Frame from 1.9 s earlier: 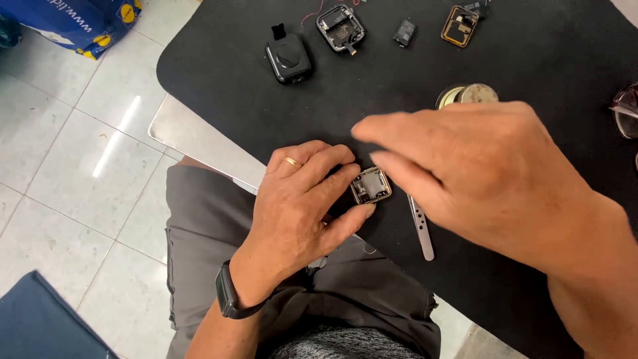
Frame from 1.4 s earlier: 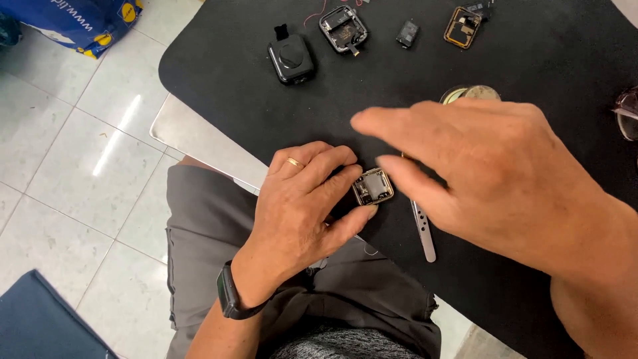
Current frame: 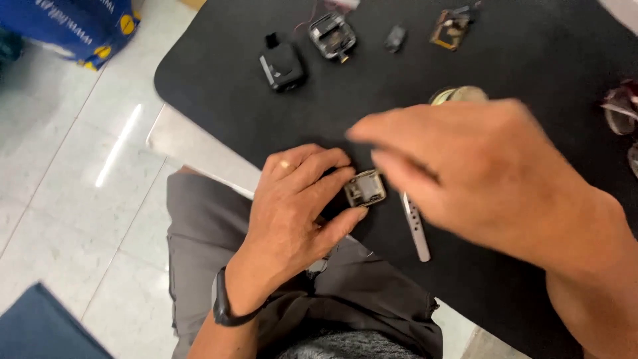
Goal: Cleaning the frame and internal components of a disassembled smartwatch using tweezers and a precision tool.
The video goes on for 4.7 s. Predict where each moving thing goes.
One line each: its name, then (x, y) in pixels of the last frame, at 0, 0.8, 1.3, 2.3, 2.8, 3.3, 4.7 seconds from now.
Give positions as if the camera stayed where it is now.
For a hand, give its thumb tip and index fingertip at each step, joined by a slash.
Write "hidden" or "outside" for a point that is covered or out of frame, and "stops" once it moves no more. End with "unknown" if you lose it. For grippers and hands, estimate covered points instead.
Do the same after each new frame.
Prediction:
gold open smartwatch case: (365, 188) (350, 196) (358, 186) stops
right hand: (388, 145)/(362, 133) (389, 161)/(401, 155) (390, 157)/(369, 163) (385, 156)/(343, 145) (371, 165)/(380, 160) (378, 173)/(438, 198) (363, 154)/(379, 166)

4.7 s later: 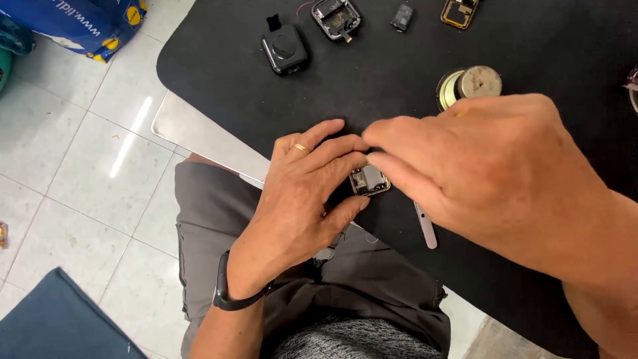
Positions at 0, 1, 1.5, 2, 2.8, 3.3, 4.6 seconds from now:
right hand: (377, 141)/(394, 154) (392, 142)/(397, 150) (386, 155)/(396, 159) (403, 166)/(366, 162) (405, 139)/(364, 138) (388, 140)/(405, 153) (385, 134)/(408, 157)

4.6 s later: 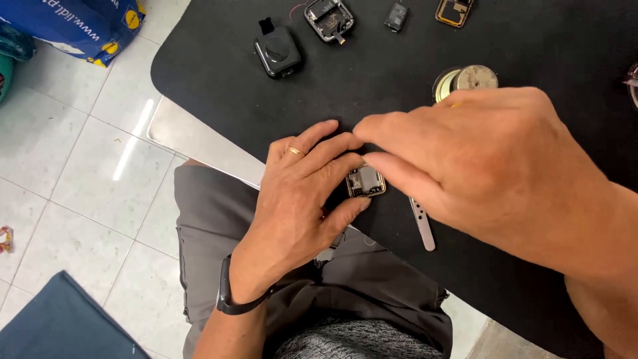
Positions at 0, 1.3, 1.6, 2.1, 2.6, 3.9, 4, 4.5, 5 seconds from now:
gold open smartwatch case: (366, 181) (383, 182) (375, 193) (367, 194) (333, 204) (361, 188) (362, 189) (363, 187) (365, 185)
gold precision screwdriver: hidden (409, 151) (443, 146) (435, 148) (415, 154) hidden hidden hidden hidden
left hand: (372, 194)/(361, 162) (374, 189)/(373, 180) (384, 210)/(356, 165) (380, 224)/(356, 163) (319, 184)/(346, 169) (366, 208)/(358, 168) (366, 209)/(357, 169) (370, 203)/(357, 171) (366, 201)/(358, 171)
right hand: (378, 135)/(401, 158) (402, 147)/(358, 105) (437, 150)/(418, 98) (410, 144)/(409, 121) (403, 157)/(375, 132) (386, 183)/(348, 159) (380, 157)/(387, 172) (379, 149)/(362, 154) (391, 177)/(449, 204)

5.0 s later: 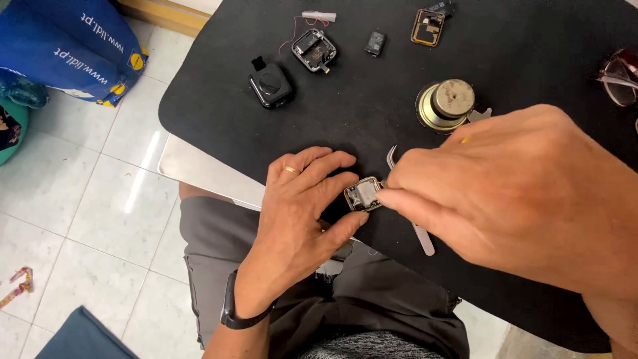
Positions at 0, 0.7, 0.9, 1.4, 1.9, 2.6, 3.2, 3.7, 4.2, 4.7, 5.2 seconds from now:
right hand: (383, 185)/(439, 205) (371, 185)/(437, 204) (368, 177)/(421, 190) (375, 164)/(344, 138) (365, 173)/(337, 153) (371, 166)/(360, 150) (371, 161)/(359, 152) (374, 157)/(359, 162) (370, 162)/(352, 164) (367, 166)/(362, 155) (359, 162)/(361, 159)

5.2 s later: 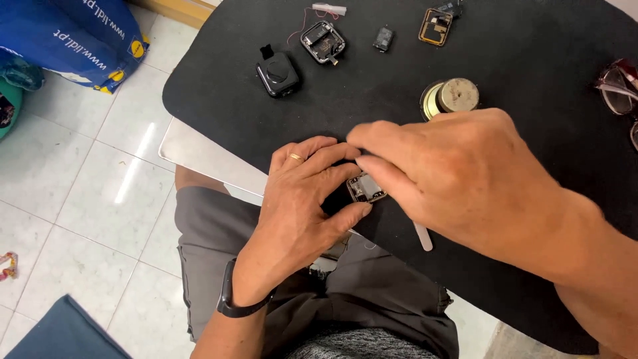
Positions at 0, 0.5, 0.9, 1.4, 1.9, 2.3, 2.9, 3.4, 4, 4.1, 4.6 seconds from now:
gold open smartwatch case: (366, 186) (366, 186) (367, 186) (370, 186) (369, 186) (364, 187) (378, 171) (368, 175) (380, 176) (385, 179) (385, 182)
gold precision screwdriver: hidden hidden (396, 165) (434, 155) (492, 155) (479, 137) (440, 181) (416, 179) (503, 147) (559, 142) (485, 134)
left hand: (370, 203)/(363, 177) (369, 200)/(359, 177) (371, 200)/(359, 176) (381, 200)/(359, 171) (368, 205)/(343, 193) (372, 198)/(358, 207) (363, 178)/(356, 182) (347, 189)/(363, 165) (361, 188)/(370, 176) (368, 188)/(377, 179) (364, 192)/(376, 178)
right hand: (365, 151)/(368, 147) (391, 164)/(344, 150) (388, 165)/(345, 139) (407, 138)/(399, 116) (469, 140)/(470, 94) (454, 141)/(465, 97) (414, 184)/(404, 157) (394, 173)/(391, 168) (463, 138)/(445, 109) (523, 130)/(496, 100) (452, 126)/(471, 87)

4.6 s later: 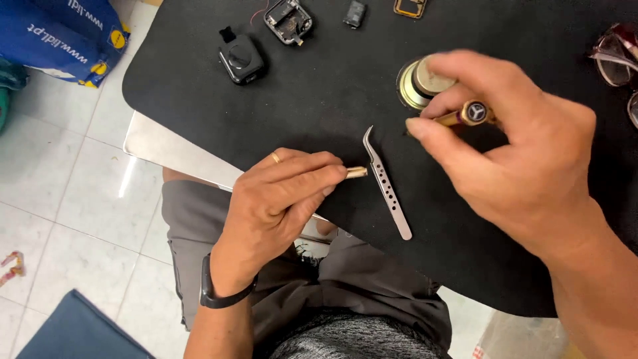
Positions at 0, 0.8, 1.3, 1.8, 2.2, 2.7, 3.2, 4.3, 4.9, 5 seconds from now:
gold open smartwatch case: (353, 173) (348, 170) (347, 170) (347, 170) (347, 169) (348, 168) (348, 169) (338, 174) (332, 177) (333, 177)
gold precision screwdriver: (454, 118) (377, 186) (370, 182) (365, 179) (364, 178) (363, 179) (363, 179) hidden hidden hidden
left hand: (332, 184)/(343, 169) (329, 180)/(336, 165) (328, 178)/(336, 165) (329, 180)/(336, 163) (330, 178)/(337, 163) (329, 178)/(335, 163) (331, 178)/(336, 163) (332, 172)/(342, 153) (328, 170)/(340, 158) (325, 168)/(341, 165)
right hand: (420, 110)/(435, 66) (382, 186)/(410, 204) (375, 176)/(390, 182) (370, 173)/(386, 177) (369, 171)/(385, 175) (370, 173)/(382, 178) (370, 173)/(381, 175) (347, 165)/(352, 169) (354, 150)/(352, 174) (362, 154)/(323, 158)

